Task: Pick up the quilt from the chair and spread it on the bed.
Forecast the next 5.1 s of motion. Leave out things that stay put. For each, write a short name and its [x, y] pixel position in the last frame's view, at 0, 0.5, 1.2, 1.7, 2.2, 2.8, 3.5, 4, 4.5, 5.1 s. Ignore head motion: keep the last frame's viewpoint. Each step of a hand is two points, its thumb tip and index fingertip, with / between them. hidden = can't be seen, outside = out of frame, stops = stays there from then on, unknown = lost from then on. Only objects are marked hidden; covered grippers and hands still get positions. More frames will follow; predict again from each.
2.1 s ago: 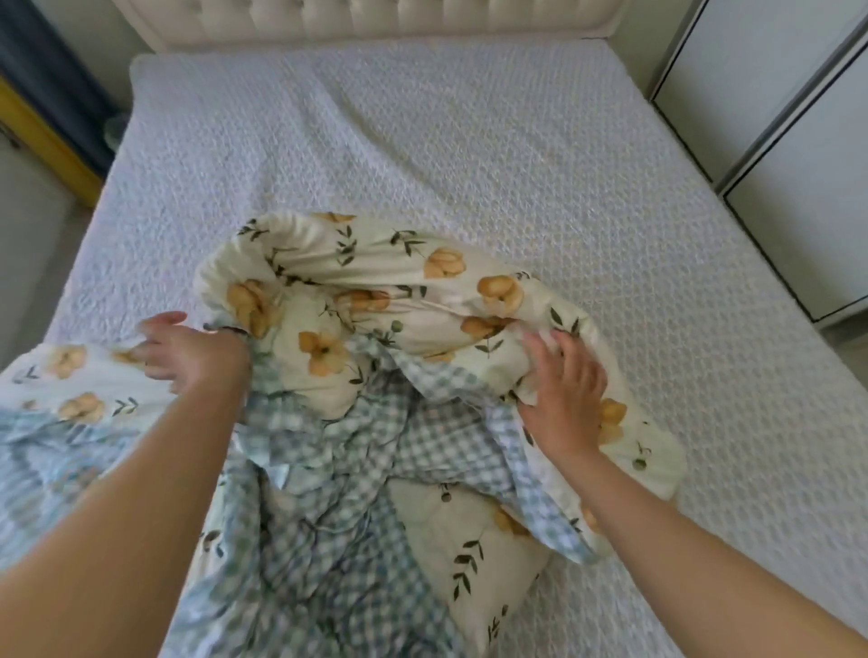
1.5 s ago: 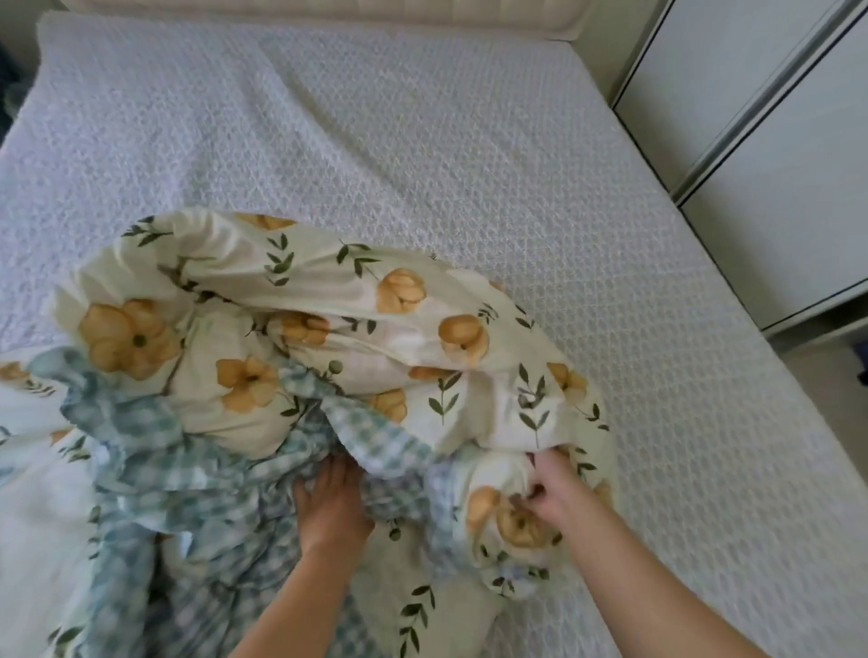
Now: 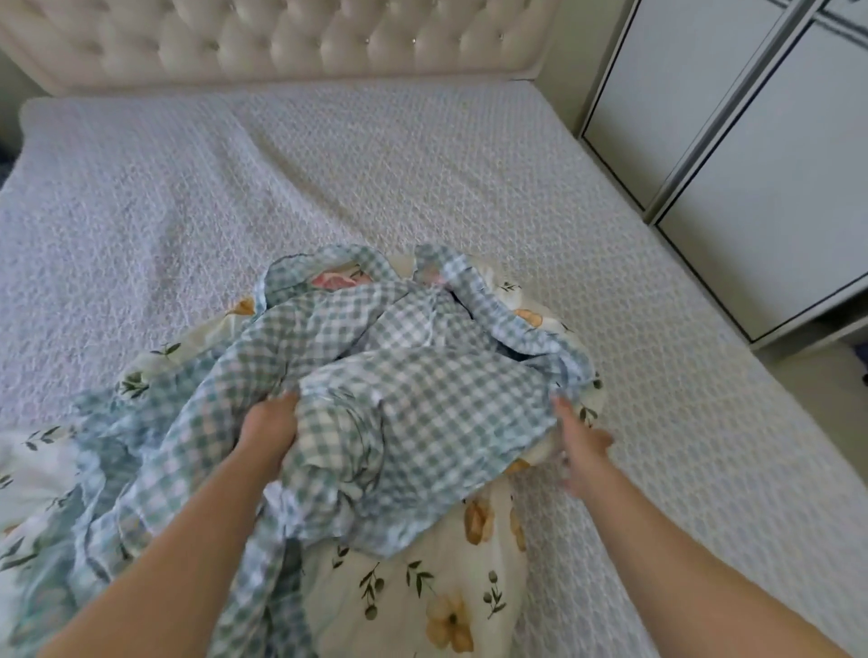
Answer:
floral quilt with blue checked lining: [339, 448] [334, 419] [275, 497] [282, 548] [305, 569] outside hidden hidden outside [218, 490]
left hand: [300, 388]/[299, 410] [220, 293]/[238, 286] outside/[302, 630] outside outside outside unknown
right hand: [550, 395]/[588, 432] [421, 246]/[432, 241] [461, 575]/[488, 575] [439, 561]/[487, 532] [591, 603]/[579, 605] outside unknown

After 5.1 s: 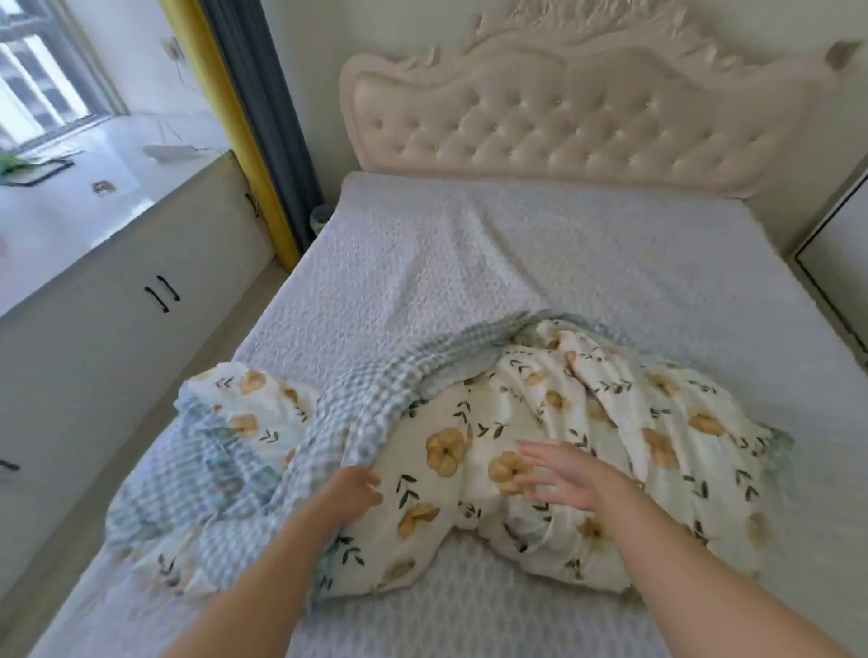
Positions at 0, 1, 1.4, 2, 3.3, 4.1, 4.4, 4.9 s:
floral quilt with blue checked lining: [468, 441] [430, 378] [440, 435] [443, 335] [481, 423] [370, 476] [352, 478] [355, 484]
left hand: [381, 496]/[380, 491] [368, 258]/[357, 246] [389, 449]/[372, 488] [383, 276]/[355, 252] [425, 455]/[437, 445] [338, 325]/[339, 333] [382, 579]/[379, 568] outside/[390, 586]
right hand: [512, 449]/[512, 447] [469, 214]/[473, 215] [445, 455]/[447, 513] [508, 272]/[520, 261] [550, 511]/[548, 518] [525, 364]/[522, 362] [483, 550]/[483, 545] [471, 657]/[473, 647]

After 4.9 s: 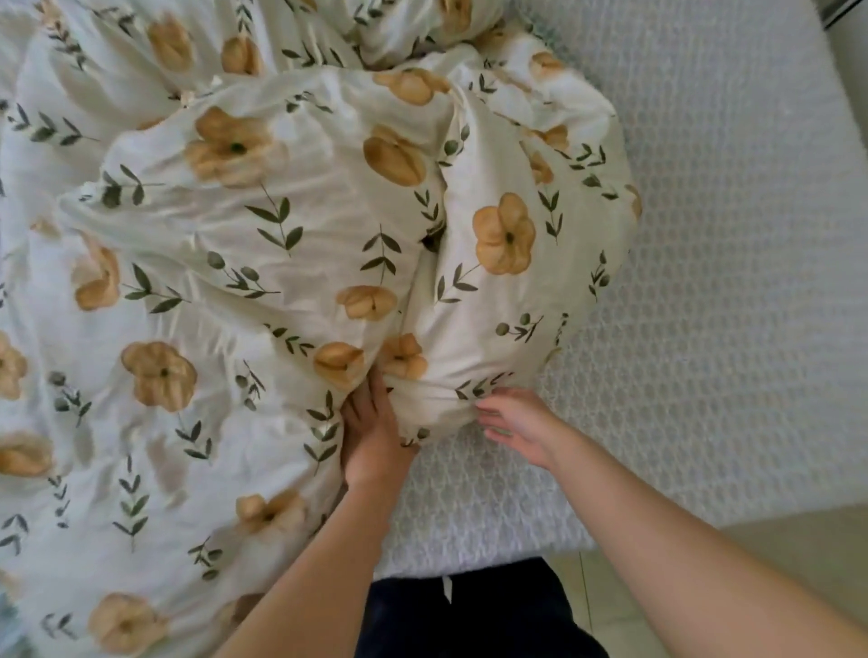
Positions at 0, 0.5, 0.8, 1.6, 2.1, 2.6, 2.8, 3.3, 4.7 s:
floral quilt with blue checked lining: [264, 258] [358, 275] [544, 305] [750, 353] [359, 182] stops
left hand: [426, 436]/[359, 365] [494, 448]/[488, 439] [747, 436]/[719, 418] [867, 450]/[858, 438] outside outside outside outside outside
right hand: [473, 403]/[470, 393] [507, 353]/[493, 358] [708, 315]/[696, 310] outside outside outside outside outside outside

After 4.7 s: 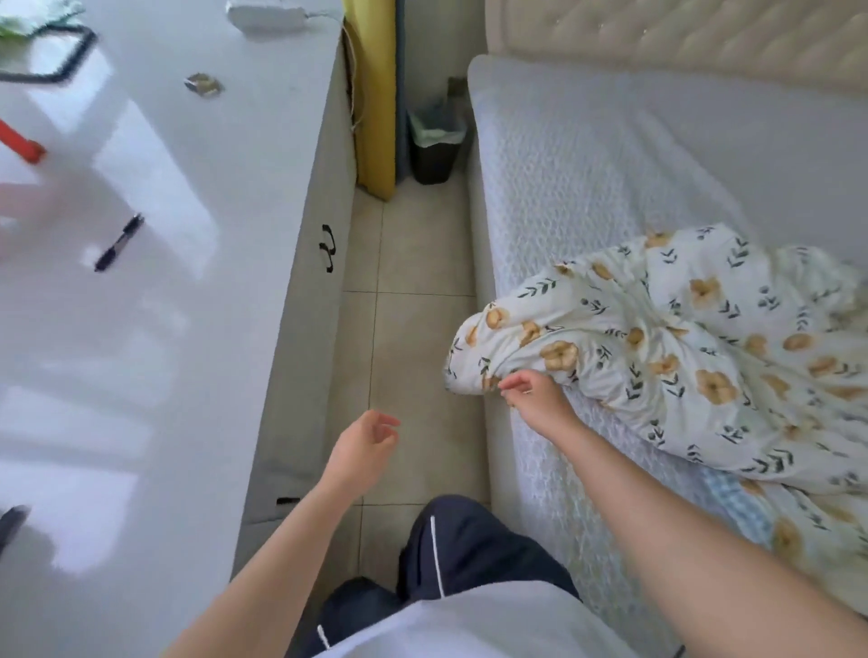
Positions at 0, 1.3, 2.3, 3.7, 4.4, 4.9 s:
floral quilt with blue checked lining: [719, 360] [651, 365] [574, 235] [569, 188] [571, 119] [573, 102]
left hand: [393, 433]/[397, 423] [521, 257]/[521, 250] [546, 106]/[547, 100] [507, 93]/[508, 98] [505, 55]/[500, 58] [490, 66]/[487, 65]
right hand: [506, 392]/[498, 390] [576, 263]/[579, 251] [590, 106]/[597, 114] [569, 95]/[568, 103] [550, 57]/[553, 68] [525, 67]/[534, 72]

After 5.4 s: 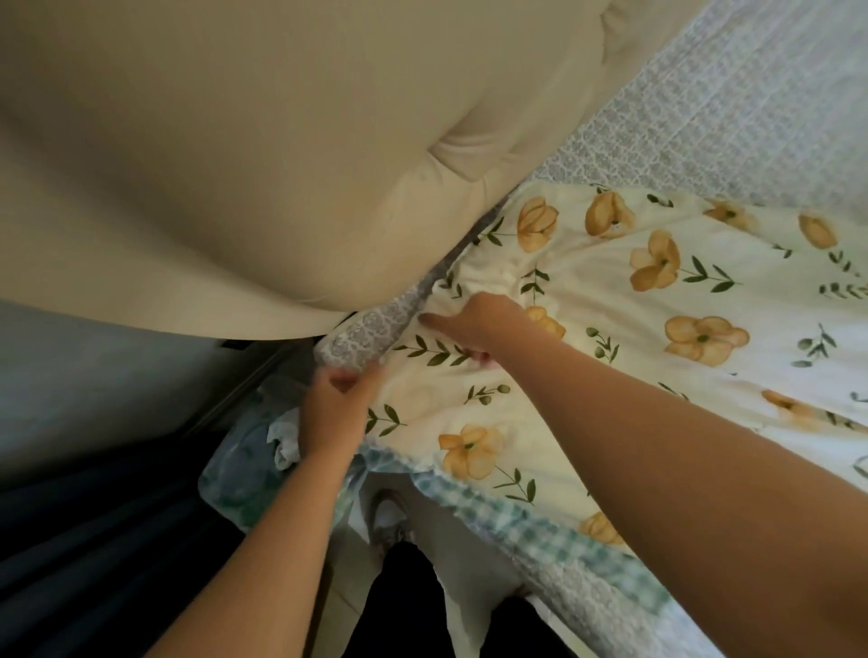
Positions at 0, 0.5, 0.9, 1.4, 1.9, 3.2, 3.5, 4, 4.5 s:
floral quilt with blue checked lining: [651, 346] [629, 349] [732, 375] [810, 407] [854, 452] outside outside outside outside
left hand: [386, 364]/[355, 371] [327, 368]/[312, 380] [472, 384]/[475, 347] [733, 253]/[767, 231] [735, 351]/[733, 300] outside [860, 620]/[849, 598] [836, 586]/[839, 590] [810, 358]/[816, 346]
right hand: [421, 316]/[467, 329] [388, 315]/[386, 334] [559, 256]/[551, 273] [822, 266]/[818, 212] [787, 388]/[797, 356] outside outside outside outside

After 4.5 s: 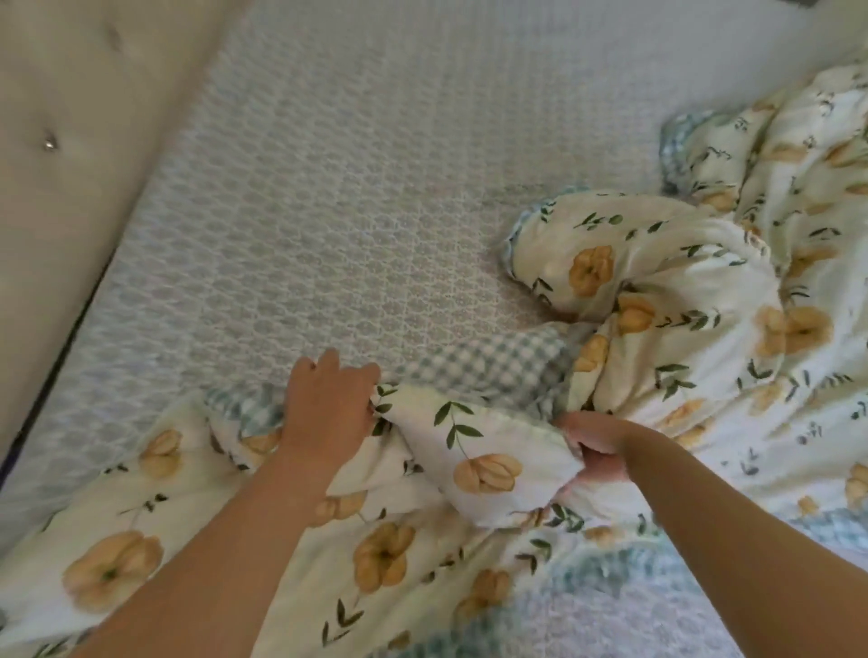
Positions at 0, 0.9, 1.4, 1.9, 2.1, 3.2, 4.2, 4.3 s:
floral quilt with blue checked lining: [597, 407] [417, 254] [410, 333] [410, 333] [410, 333] [361, 412] [544, 460] [568, 461]
left hand: [367, 389]/[377, 369] [190, 163]/[168, 102] [245, 283]/[212, 221] [221, 464]/[232, 431] [224, 583]/[215, 544] outside outside/[561, 627] [554, 647]/[575, 580]
right hand: [542, 456]/[528, 450] [225, 82]/[262, 82] [314, 299]/[312, 219] [296, 401]/[300, 357] [288, 534]/[288, 475] outside [670, 609]/[652, 580] [705, 565]/[680, 551]

